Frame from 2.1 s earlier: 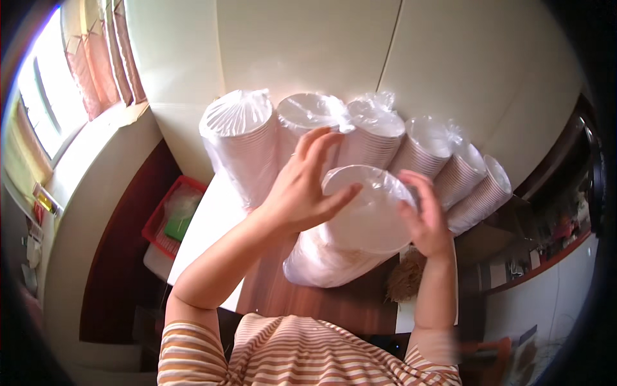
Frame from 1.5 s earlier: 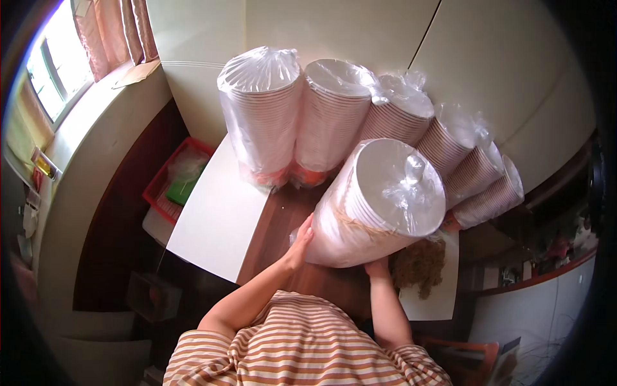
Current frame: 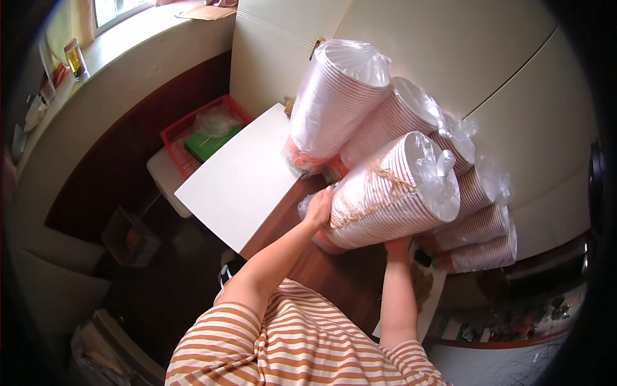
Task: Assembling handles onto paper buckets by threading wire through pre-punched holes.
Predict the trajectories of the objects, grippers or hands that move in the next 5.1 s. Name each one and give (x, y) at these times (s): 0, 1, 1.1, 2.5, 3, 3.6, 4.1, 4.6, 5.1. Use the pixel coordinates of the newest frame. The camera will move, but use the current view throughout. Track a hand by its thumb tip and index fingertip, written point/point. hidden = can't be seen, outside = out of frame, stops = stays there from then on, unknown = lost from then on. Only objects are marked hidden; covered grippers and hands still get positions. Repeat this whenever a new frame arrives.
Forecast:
bagged stack of paper buckets with twine handles: (381, 196) (374, 195) (372, 194) (326, 171) (327, 169) (272, 159) (260, 157) (307, 159) (312, 155)
left hand: (325, 187)/(330, 192) (328, 233)/(322, 209) (322, 222)/(322, 204) (295, 165)/(302, 162) (277, 197)/(278, 200) (235, 183)/(240, 178) (205, 167)/(214, 157) (250, 144)/(228, 84) (292, 168)/(273, 114)
right hand: (413, 211)/(400, 196) (385, 221)/(373, 210) (379, 226)/(369, 216) (374, 218)/(353, 211) (374, 203)/(356, 200) (309, 199)/(296, 199) (330, 201)/(334, 189) (338, 193)/(343, 183) (333, 169)/(340, 172)

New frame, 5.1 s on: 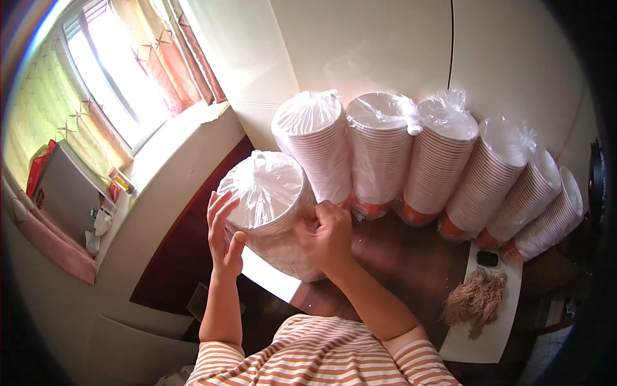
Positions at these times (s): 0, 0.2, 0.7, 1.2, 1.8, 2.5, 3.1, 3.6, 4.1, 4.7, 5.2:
bagged stack of paper buckets with twine handles: (273, 218) (276, 216) (280, 212) (287, 218) (259, 219) (249, 202) (253, 200) (284, 171) (308, 134) (315, 139) (315, 139)
tall stack of orange paper buckets: (318, 150) (318, 150) (318, 150) (318, 150) (318, 150) (297, 155) (322, 195) (404, 235) (408, 237) (409, 236) (397, 234)
clear plastic bag: (309, 113) (309, 113) (309, 113) (309, 113) (309, 113) (311, 125) (347, 174) (429, 218) (434, 221) (435, 221) (428, 218)
left hand: (244, 236)/(236, 200) (245, 237)/(237, 202) (239, 236)/(238, 200) (219, 226)/(208, 197) (296, 270)/(256, 251) (290, 259)/(247, 238) (288, 259)/(255, 233) (309, 228)/(276, 204) (332, 185)/(298, 168) (343, 239)/(332, 227) (347, 261)/(346, 254)
right hand: (303, 221)/(312, 221) (316, 236)/(324, 236) (317, 248)/(321, 222) (345, 260)/(346, 257) (314, 246)/(312, 238) (321, 151)/(322, 144) (387, 218)/(379, 211) (459, 281)/(457, 273) (460, 284)/(460, 276) (448, 283)/(463, 270) (455, 273)/(470, 261)

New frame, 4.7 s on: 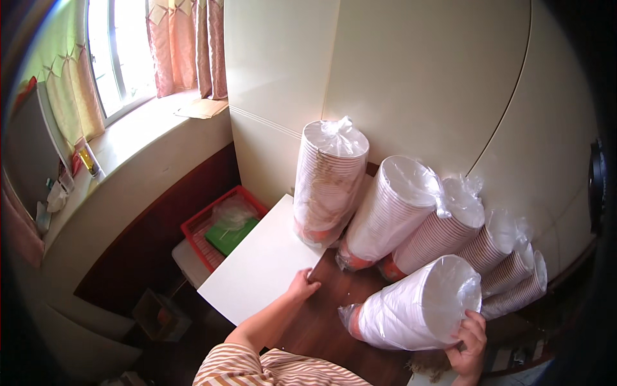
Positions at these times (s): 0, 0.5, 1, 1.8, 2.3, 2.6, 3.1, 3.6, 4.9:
tall stack of orange paper buckets: (415, 307) (411, 308) (418, 310) (416, 313) (419, 311) (420, 310) (425, 309) (436, 323) (436, 323)
clear plastic bag: (442, 297) (439, 296) (438, 296) (437, 298) (439, 296) (439, 296) (441, 296) (451, 306) (462, 294)
left hand: (318, 282)/(307, 267) (323, 307)/(321, 298) (348, 297)/(350, 284) (324, 199)/(321, 181) (324, 179)/(321, 178) (319, 212)/(316, 205) (362, 280)/(364, 267) (450, 294)/(458, 269) (465, 283)/(461, 278)
right hand: (441, 345)/(455, 336) (453, 340)/(462, 329) (462, 305)/(477, 274) (454, 296)/(461, 279) (453, 298)/(460, 279) (454, 299)/(460, 280) (451, 295)/(459, 276) (476, 275)/(479, 274) (533, 265)/(527, 267)

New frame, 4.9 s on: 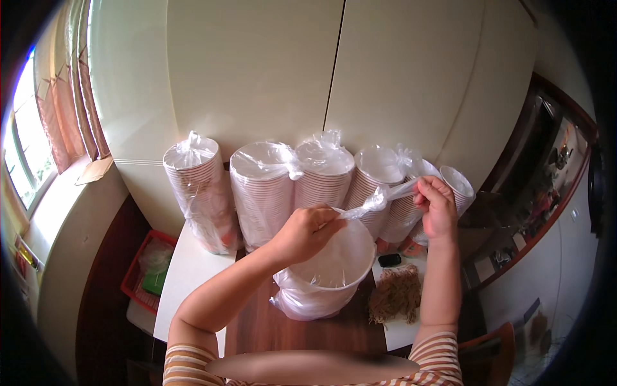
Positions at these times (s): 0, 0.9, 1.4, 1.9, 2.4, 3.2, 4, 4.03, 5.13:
tall stack of orange paper buckets: (323, 270) (323, 270) (323, 270) (323, 270) (325, 266) (321, 266) (321, 266) (321, 266) (353, 267)
clear plastic bag: (342, 236) (344, 242) (335, 234) (339, 230) (319, 266) (329, 253) (294, 309) (294, 309) (291, 270)
left hand: (343, 226)/(339, 223) (324, 222)/(330, 207) (317, 213)/(323, 213) (331, 214)/(333, 176) (280, 247)/(282, 249) (280, 277)/(275, 280) (276, 268)/(270, 241) (283, 275)/(276, 241) (250, 291)/(248, 269)
right hand: (422, 180)/(416, 185) (380, 211)/(367, 222) (423, 192)/(416, 207) (441, 163)/(425, 152) (373, 246)/(368, 237) (342, 275)/(346, 264) (372, 275)/(382, 253) (364, 288)/(377, 258) (445, 287)/(439, 276)

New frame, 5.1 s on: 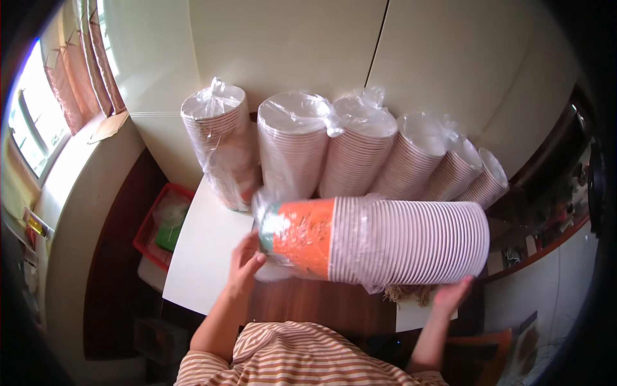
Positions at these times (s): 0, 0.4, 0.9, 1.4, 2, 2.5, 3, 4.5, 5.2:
tall stack of orange paper buckets: (381, 241) (355, 265) (347, 267) (364, 251) (364, 251) (364, 251) (364, 251) (362, 234) (361, 238)
clear plastic bag: (313, 236) (316, 171) (363, 175) (407, 153) (471, 145) (363, 87) (394, 100) (357, 108) (357, 108)
orange paper bucket: (297, 237) (318, 235) (348, 231) (386, 225) (386, 225) (386, 225) (386, 225) (386, 225) (377, 242)
left hand: (267, 259)/(267, 232) (372, 240)/(384, 204) (391, 235)/(403, 217) (448, 207)/(454, 201) (445, 64)/(447, 58) (299, 65)/(296, 56) (358, 164)/(362, 129) (325, 288)/(314, 264) (323, 286)/(316, 268)
right hand: (466, 277)/(461, 264) (370, 262)/(357, 243) (365, 256)/(359, 256) (423, 227)/(419, 219) (444, 147)/(503, 101) (395, 64)/(397, 68) (386, 107)/(392, 95) (378, 254)/(374, 244) (396, 215)/(411, 198)

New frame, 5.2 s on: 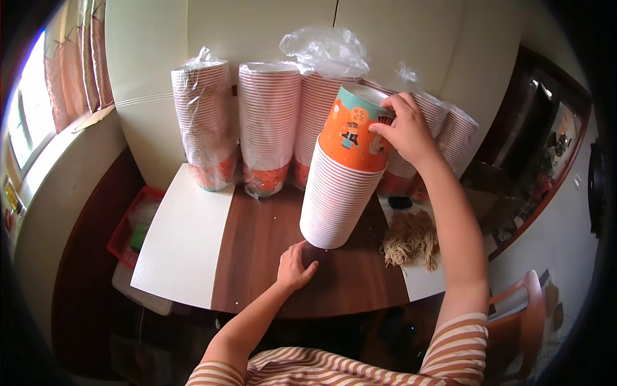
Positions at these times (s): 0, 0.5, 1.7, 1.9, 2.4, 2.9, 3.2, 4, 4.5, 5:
orange paper bucket: (359, 127) (369, 98) (342, 258) (330, 254) (377, 229) (327, 266) (307, 265) (298, 288) (303, 289) (304, 290)
nested pair of orange paper buckets: hidden (356, 146) (304, 264) (291, 262) (271, 234) (273, 204) stops
left hand: (313, 260)/(302, 241) (314, 263)/(304, 244) (317, 288)/(317, 278) (300, 285)/(305, 285) (242, 248)/(248, 248) (254, 226)/(249, 228) (278, 261)/(277, 253) (271, 268)/(275, 262) (276, 271)/(277, 267) (279, 271)/(273, 265)
right hand: (373, 127)/(382, 108) (393, 92)/(401, 75) (374, 275)/(377, 269) (368, 276)/(375, 270) (420, 263)/(429, 257) (358, 281)/(352, 276) (338, 289)/(332, 291) (333, 273)/(330, 270) stops

